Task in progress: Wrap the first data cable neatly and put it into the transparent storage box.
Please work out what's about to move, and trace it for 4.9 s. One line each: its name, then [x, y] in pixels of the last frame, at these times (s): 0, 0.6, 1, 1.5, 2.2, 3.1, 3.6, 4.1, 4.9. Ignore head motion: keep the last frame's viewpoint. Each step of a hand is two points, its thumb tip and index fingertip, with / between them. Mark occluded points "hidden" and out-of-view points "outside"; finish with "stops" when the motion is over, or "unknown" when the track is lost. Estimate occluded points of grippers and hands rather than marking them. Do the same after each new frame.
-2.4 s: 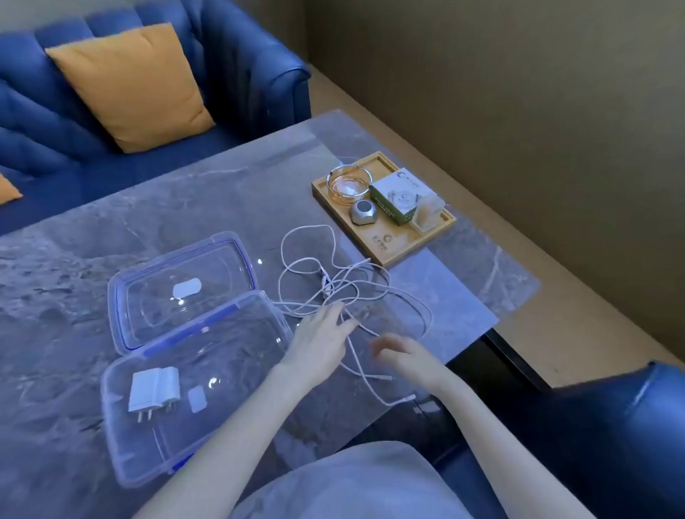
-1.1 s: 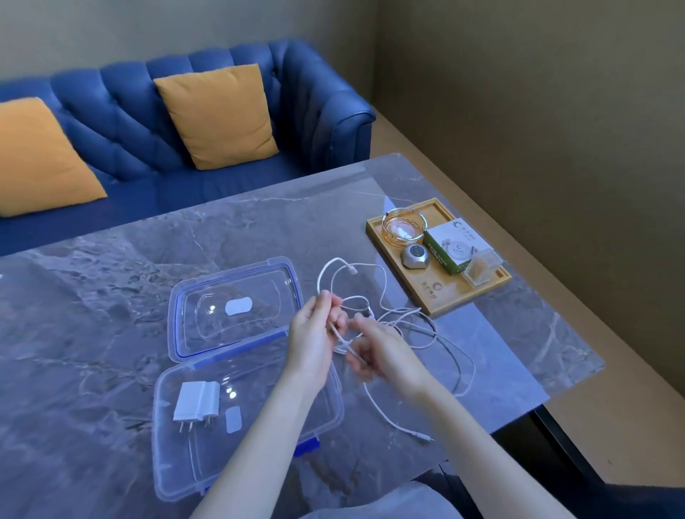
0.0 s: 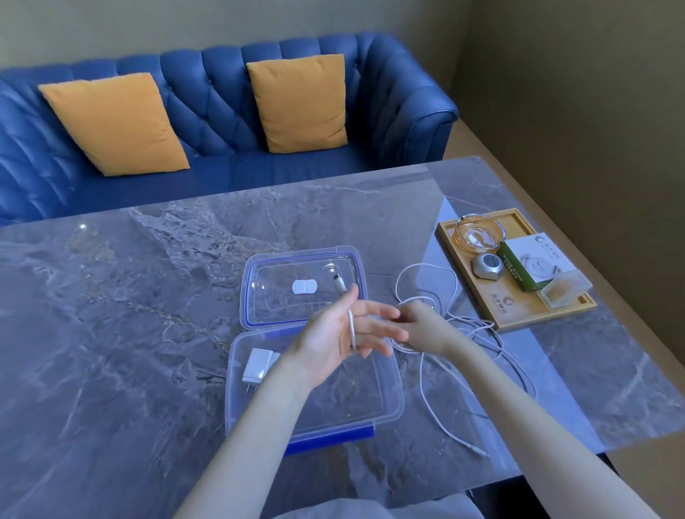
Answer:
white data cable: [401, 342] [387, 348] [354, 342] [342, 332] [345, 344] [318, 330] [328, 327] [299, 290] [331, 328]
left hand: [356, 286]/[395, 318] [345, 296]/[374, 308] [321, 276]/[365, 291] [332, 295]/[361, 304] [361, 314]/[387, 351] [324, 284]/[375, 316] [324, 292]/[355, 309] [280, 262]/[314, 262] [332, 305]/[369, 332]
right hand: [381, 329]/[398, 340] [355, 324]/[346, 319] [359, 346]/[375, 366] [342, 297]/[345, 316] [353, 327]/[370, 326] [327, 353]/[364, 340] [343, 296]/[332, 317] [316, 306]/[313, 317] [338, 307]/[328, 309]

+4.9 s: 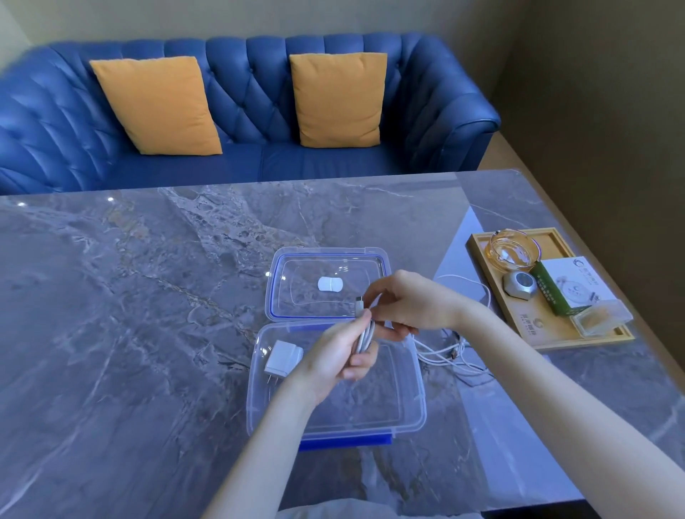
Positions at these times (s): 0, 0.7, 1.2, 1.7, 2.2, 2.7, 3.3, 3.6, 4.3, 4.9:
white data cable: [366, 332] [350, 333] [353, 353] [356, 334] [354, 341] [339, 332] [360, 344] [362, 346] [351, 339] [363, 349]
left hand: [370, 309]/[406, 341] [351, 310]/[362, 325] [356, 311]/[345, 347] [337, 321]/[362, 322] [330, 329]/[346, 343] [316, 318]/[333, 333] [340, 324]/[355, 338] [342, 328]/[359, 341] [334, 324]/[349, 337] [353, 332]/[354, 328]
right hand: [374, 311]/[364, 312] [346, 340]/[352, 334] [361, 322]/[353, 335] [368, 312]/[366, 333] [376, 298]/[361, 303] [363, 324]/[385, 346] [361, 327]/[349, 315] [379, 300]/[360, 309] [374, 319]/[365, 316] [366, 333]/[366, 312]

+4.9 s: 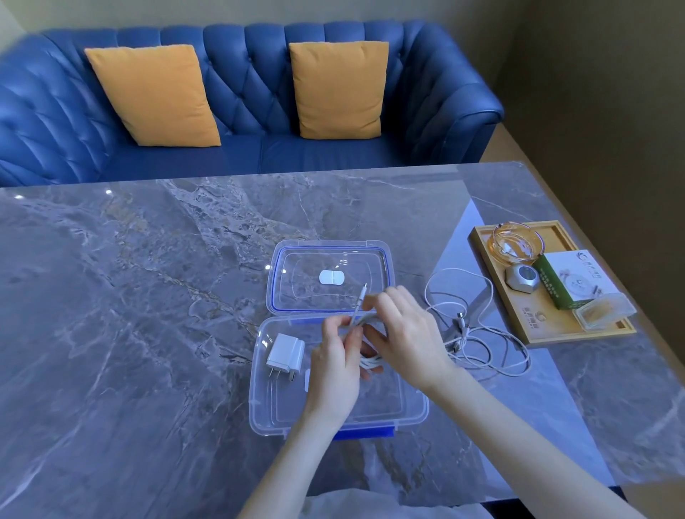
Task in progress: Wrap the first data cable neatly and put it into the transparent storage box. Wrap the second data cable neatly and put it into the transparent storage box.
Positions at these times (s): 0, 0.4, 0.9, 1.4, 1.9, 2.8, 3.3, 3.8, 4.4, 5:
white data cable: [367, 342] [377, 342] [386, 351] [391, 349] [371, 347] [329, 358] [328, 360] [322, 357] stops
left hand: [356, 326]/[358, 322] [363, 326]/[368, 337] [368, 331]/[377, 349] [374, 330]/[391, 341] [353, 330]/[367, 340] [317, 351]/[315, 342] [319, 362]/[321, 342] [392, 320]/[392, 312] [447, 344]/[441, 339] [448, 335]/[446, 339]
right hand: [369, 326]/[369, 306] [364, 330]/[364, 307] [385, 301]/[354, 308] [378, 270]/[347, 313] [376, 327]/[368, 325] [343, 359]/[342, 354] [348, 352]/[344, 351] [441, 336]/[434, 333] [485, 396]/[487, 388] [522, 327]/[513, 325]

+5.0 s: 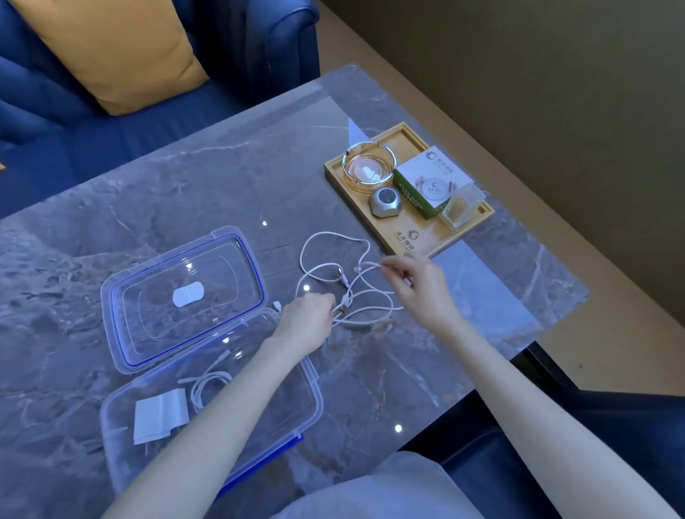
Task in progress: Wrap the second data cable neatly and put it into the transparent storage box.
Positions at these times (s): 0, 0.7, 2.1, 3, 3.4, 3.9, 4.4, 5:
white data cable: [351, 278] [315, 270] [347, 309] [330, 311] [317, 308] [332, 310] [310, 298] [328, 218]
left hand: [324, 306]/[328, 308] [274, 227]/[285, 223] [316, 312]/[324, 303] [297, 279]/[300, 269] [279, 273]/[297, 272] [301, 287]/[314, 281] [281, 273]/[288, 286] [203, 261]/[208, 277]
right hand: [384, 269]/[378, 269] [376, 210]/[371, 211] [349, 296]/[344, 303] [316, 330]/[309, 335] [320, 302]/[325, 319] [307, 251]/[302, 267] [316, 238]/[310, 255] [376, 209]/[371, 215]

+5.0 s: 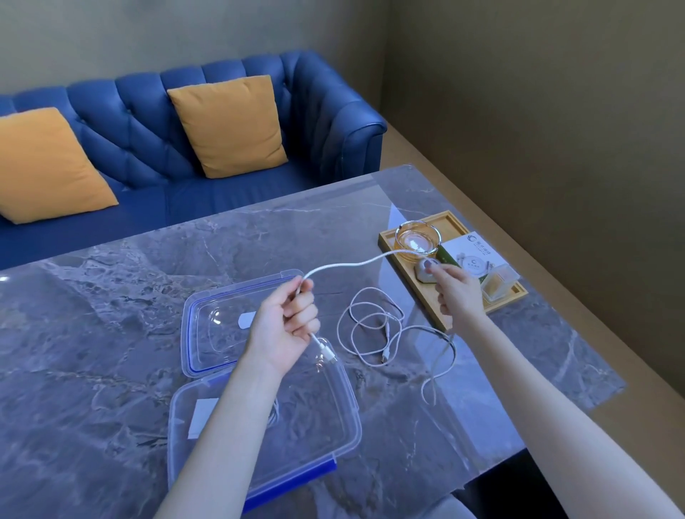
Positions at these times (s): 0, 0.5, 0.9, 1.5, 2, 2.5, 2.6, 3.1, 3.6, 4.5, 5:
white data cable: [391, 268] [345, 309] [321, 334] [298, 330] [292, 306] [274, 315] [277, 306] [286, 309] [270, 306] [256, 294] [274, 330]
left hand: [302, 279]/[311, 287] [324, 266]/[340, 276] [263, 250]/[289, 258] [285, 296]/[305, 304] [273, 265]/[309, 265] [255, 273]/[272, 271] [271, 281]/[288, 286] [272, 276]/[284, 288] [262, 269]/[280, 271] [224, 265]/[238, 266] [274, 302]/[292, 334]
right hand: [429, 267]/[424, 271] [338, 289]/[354, 255] [288, 306]/[293, 329] [279, 321]/[290, 341] [305, 290]/[304, 325] [284, 334]/[296, 352] [290, 323]/[308, 344] [306, 279]/[296, 303] [280, 342]/[295, 356] [284, 320]/[278, 340] [278, 317]/[281, 320]

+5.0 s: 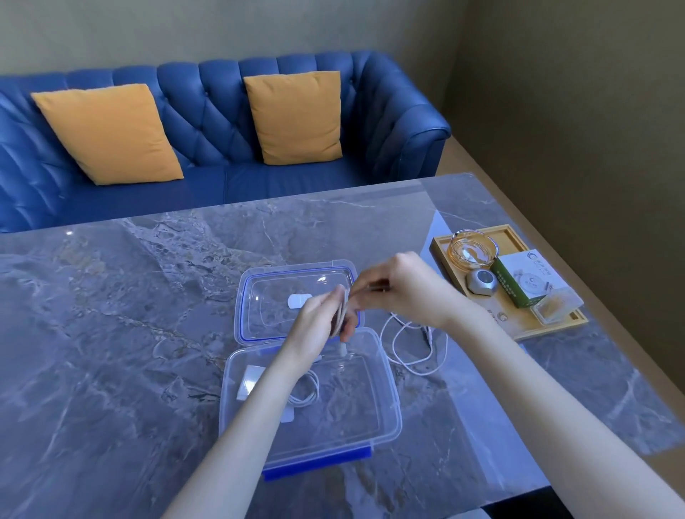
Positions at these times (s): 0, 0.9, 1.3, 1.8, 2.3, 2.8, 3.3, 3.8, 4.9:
white data cable: [341, 310] [319, 304] [338, 333] [359, 319] [362, 315] [356, 331] [348, 333] [338, 321] [340, 399]
left hand: [342, 285]/[356, 317] [294, 262]/[319, 271] [339, 286]/[359, 333] [354, 298]/[360, 311] [342, 309]/[352, 328] [343, 315]/[360, 323] [335, 318]/[340, 336] [333, 308]/[338, 330] [341, 379]/[320, 396]
right hand: [349, 298]/[351, 302] [332, 340]/[326, 348] [335, 323]/[336, 323] [350, 285]/[363, 300] [367, 281]/[370, 301] [337, 319]/[329, 334] [351, 314]/[345, 311] [348, 305]/[336, 296] [341, 372]/[385, 388]

